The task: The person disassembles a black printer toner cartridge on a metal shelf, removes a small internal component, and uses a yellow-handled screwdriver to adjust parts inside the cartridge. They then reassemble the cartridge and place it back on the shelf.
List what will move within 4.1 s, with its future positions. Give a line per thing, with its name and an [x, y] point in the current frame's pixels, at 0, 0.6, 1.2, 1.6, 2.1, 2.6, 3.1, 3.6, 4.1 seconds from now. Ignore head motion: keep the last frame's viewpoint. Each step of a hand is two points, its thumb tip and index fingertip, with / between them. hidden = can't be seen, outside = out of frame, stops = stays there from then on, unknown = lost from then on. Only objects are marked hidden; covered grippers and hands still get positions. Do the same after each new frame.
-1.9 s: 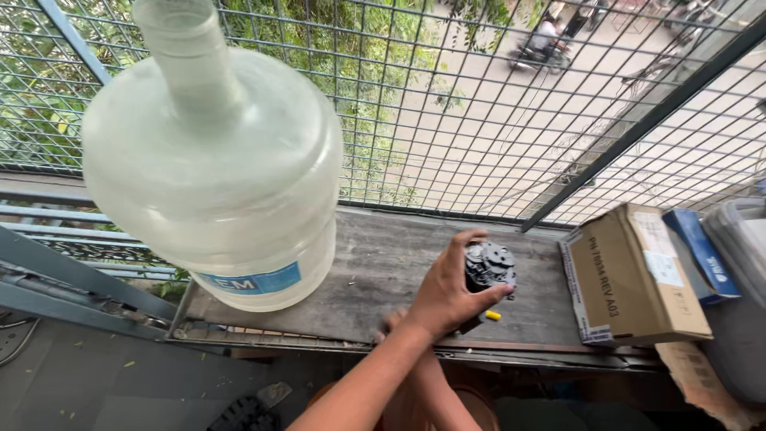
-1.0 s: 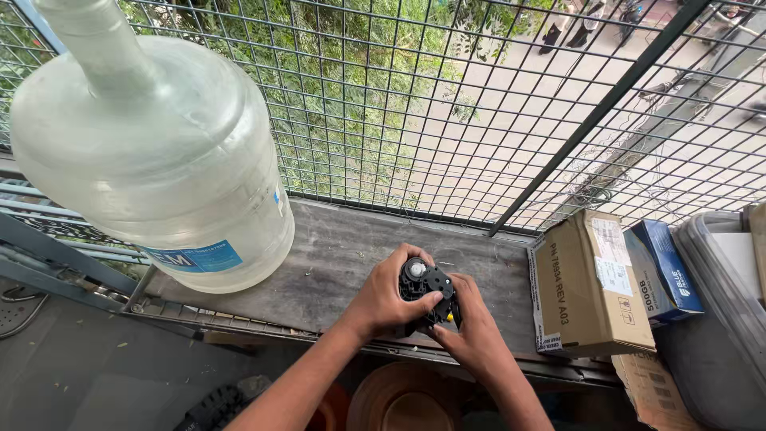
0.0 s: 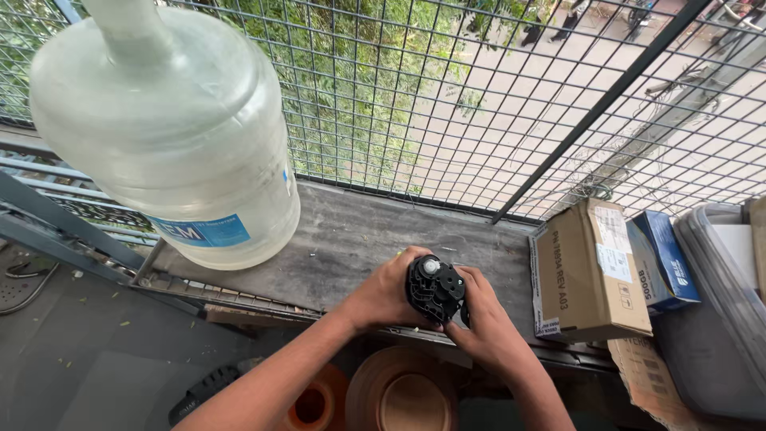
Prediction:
black plastic cartridge end cap: [464, 310] [484, 300] [455, 295] [443, 289] [431, 273] [432, 269] [430, 274] [461, 264] [445, 260]
right hand: [444, 325]/[451, 269] [489, 316]/[483, 283] [468, 302]/[470, 283] [460, 280]/[459, 267] [432, 273]/[418, 258] [432, 270]/[433, 256] [439, 262]/[445, 253] [458, 253]/[459, 234] [440, 259]/[434, 248]

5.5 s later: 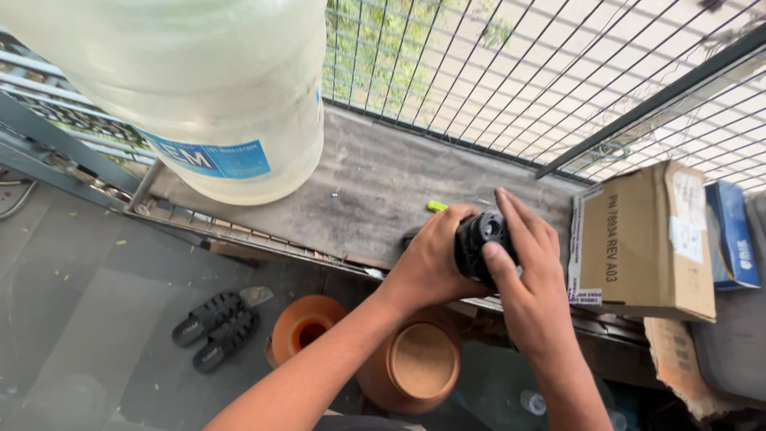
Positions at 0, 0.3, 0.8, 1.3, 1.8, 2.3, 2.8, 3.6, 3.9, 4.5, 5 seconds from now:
black toner cartridge: [474, 251] [478, 251] [475, 258] [474, 259] [477, 264] [476, 263] [472, 259] [483, 214] [484, 205] [484, 206] [489, 214]
black plastic cartridge end cap: [490, 237] [498, 240] [494, 251] [493, 253] [495, 258] [494, 259] [488, 254] [500, 190] [507, 177] [505, 183] [511, 192]
left hand: [496, 283]/[473, 211] [497, 288]/[475, 216] [494, 296]/[474, 222] [487, 294]/[471, 219] [488, 301]/[474, 222] [492, 300]/[473, 222] [489, 300]/[471, 217] [511, 239]/[481, 180] [512, 228]/[485, 173] [508, 235]/[486, 177] [506, 253]/[491, 186]
right hand: [489, 249]/[499, 195] [482, 262]/[511, 199] [481, 282]/[509, 239] [477, 282]/[507, 241] [493, 287]/[513, 237] [483, 293]/[500, 232] [482, 288]/[495, 229] [513, 212]/[504, 167] [525, 192]/[506, 149] [517, 196]/[508, 160] [514, 213]/[548, 173]

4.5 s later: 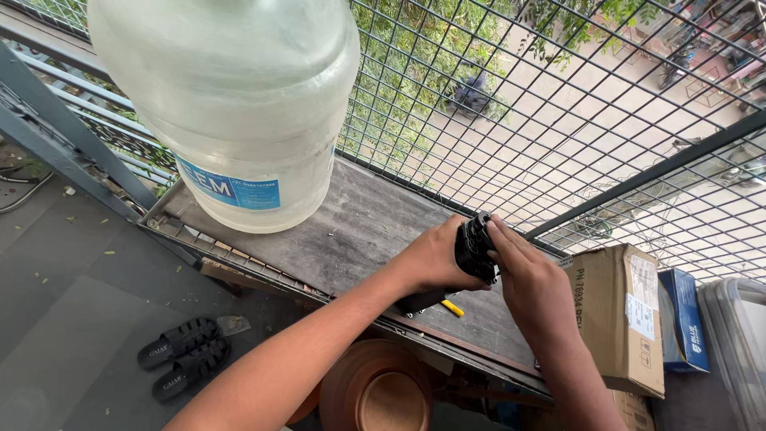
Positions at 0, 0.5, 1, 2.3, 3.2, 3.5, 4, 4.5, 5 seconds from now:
black toner cartridge: [466, 261] [469, 268] [462, 280] [449, 315] [441, 308] [441, 306] [445, 298] [450, 296] [443, 279]
black plastic cartridge end cap: [483, 243] [488, 251] [481, 271] [460, 311] [449, 302] [450, 301] [456, 291] [457, 289] [448, 273]
left hand: [485, 289]/[470, 236] [482, 306]/[474, 244] [471, 320]/[465, 249] [458, 337]/[451, 275] [453, 333]/[444, 268] [451, 335]/[443, 265] [432, 314]/[453, 258] [451, 306]/[455, 260] [446, 288]/[450, 248]
right hand: [494, 256]/[487, 224] [489, 270]/[520, 238] [474, 293]/[497, 264] [438, 334]/[460, 297] [424, 323]/[448, 288] [422, 324]/[448, 287] [429, 311]/[466, 261] [472, 284]/[457, 257] [452, 242]/[430, 247]

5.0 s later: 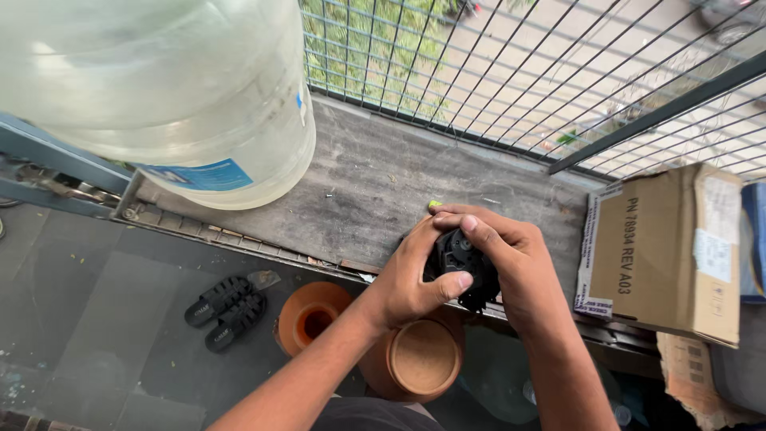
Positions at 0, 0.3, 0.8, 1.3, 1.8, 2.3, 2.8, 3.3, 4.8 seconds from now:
black toner cartridge: [460, 268] [454, 249] [457, 262] [467, 245] [487, 253] [499, 250] [487, 249] [462, 265] [452, 282]
black plastic cartridge end cap: [466, 260] [461, 241] [464, 256] [475, 240] [493, 243] [505, 243] [530, 245] [496, 261] [459, 272]
left hand: [463, 284]/[467, 223] [458, 266]/[461, 209] [456, 263]/[462, 221] [471, 247]/[471, 214] [502, 248]/[518, 199] [509, 245]/[519, 208] [531, 251]/[528, 218] [485, 271]/[503, 227] [451, 292]/[467, 236]
right hand: [467, 222]/[440, 227] [473, 208]/[445, 214] [476, 217]/[440, 218] [485, 210]/[456, 221] [509, 204]/[498, 191] [522, 217]/[507, 191] [527, 218]/[527, 176] [335, 209]/[332, 200] [452, 282]/[457, 272]

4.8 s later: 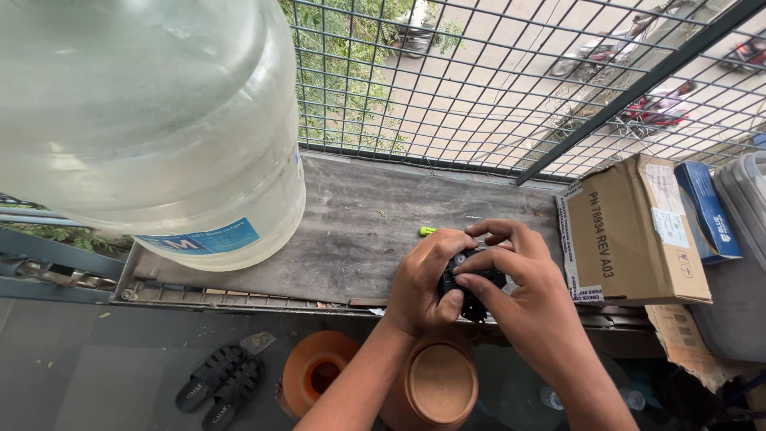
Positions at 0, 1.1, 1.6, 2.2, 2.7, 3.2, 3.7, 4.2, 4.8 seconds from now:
black toner cartridge: [466, 283] [457, 289] [469, 284] [488, 274] [493, 273] [486, 277] stops
black plastic cartridge end cap: [469, 273] [470, 281] [480, 274] [496, 264] [511, 261] [506, 267] stops
yellow-handled screwdriver: hidden hidden hidden hidden [587, 234] [521, 246] stops
small metal screw: hidden hidden hidden [456, 246] [472, 242] hidden hidden hidden hidden
left hand: [468, 290]/[469, 240] [476, 288]/[473, 236] [479, 279]/[478, 231] [490, 270]/[491, 226] [505, 266]/[502, 223] stops
right hand: [465, 284]/[467, 274] [467, 271]/[472, 239] [464, 263]/[460, 217] [482, 285]/[481, 272] [619, 242]/[612, 225] [546, 250]/[529, 230] stops

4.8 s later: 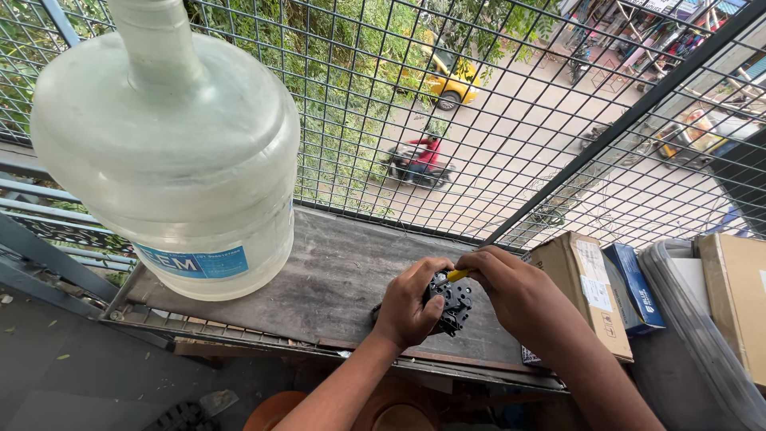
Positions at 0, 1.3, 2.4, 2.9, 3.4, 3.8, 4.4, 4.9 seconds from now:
black toner cartridge: [436, 308] [432, 304] [413, 304] [398, 303] [402, 303] [403, 309] [406, 306] [413, 311]
black plastic cartridge end cap: [449, 300] [449, 296] [446, 293] [440, 290] [448, 282] [450, 287] [453, 282] [454, 306]
yellow-handled screwdriver: [456, 275] [455, 274] [462, 278] [468, 277] [473, 276] [477, 275] [474, 282] hidden
left hand: [445, 295]/[449, 263] [447, 292]/[450, 260] [449, 285]/[449, 258] [448, 285]/[447, 257] [451, 287]/[451, 255] [452, 291]/[449, 261] [462, 294]/[457, 262] [458, 296]/[459, 263]
right hand: [473, 279]/[463, 262] [454, 280]/[479, 278] [478, 290]/[467, 263] [457, 284]/[467, 289] [494, 292]/[480, 281] [476, 284]/[487, 280] [474, 277]/[486, 283] [487, 288]/[496, 278]

